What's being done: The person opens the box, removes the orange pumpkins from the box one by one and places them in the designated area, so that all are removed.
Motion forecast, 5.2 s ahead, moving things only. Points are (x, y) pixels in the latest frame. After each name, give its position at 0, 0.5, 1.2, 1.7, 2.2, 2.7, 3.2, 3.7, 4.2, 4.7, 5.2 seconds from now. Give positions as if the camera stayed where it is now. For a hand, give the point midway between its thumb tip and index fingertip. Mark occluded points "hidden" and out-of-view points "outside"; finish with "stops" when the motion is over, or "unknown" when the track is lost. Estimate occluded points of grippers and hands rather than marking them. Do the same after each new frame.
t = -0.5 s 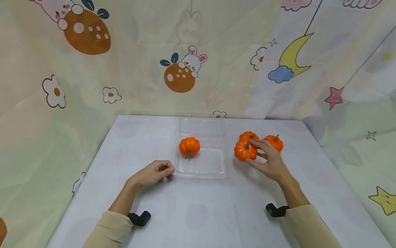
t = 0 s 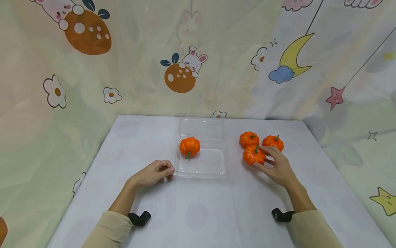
right hand: (258, 157) (262, 159) (262, 159) (263, 158) (256, 148) (242, 146) (227, 144) (216, 144) (205, 145) (199, 148) (195, 152)

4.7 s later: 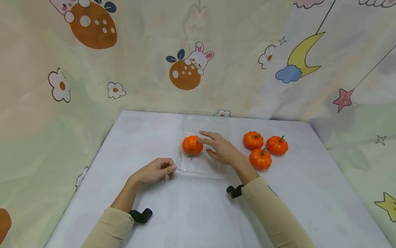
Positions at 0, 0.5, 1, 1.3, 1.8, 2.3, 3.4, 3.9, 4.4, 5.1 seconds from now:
small orange pumpkin: (192, 145) (191, 148) (193, 150) (196, 152) (197, 155) (207, 148) (241, 144) (259, 149) (274, 149) (286, 158)
right hand: (203, 147) (199, 151) (194, 153) (194, 154) (195, 159) (205, 152) (240, 147) (260, 152) (275, 151) (289, 158)

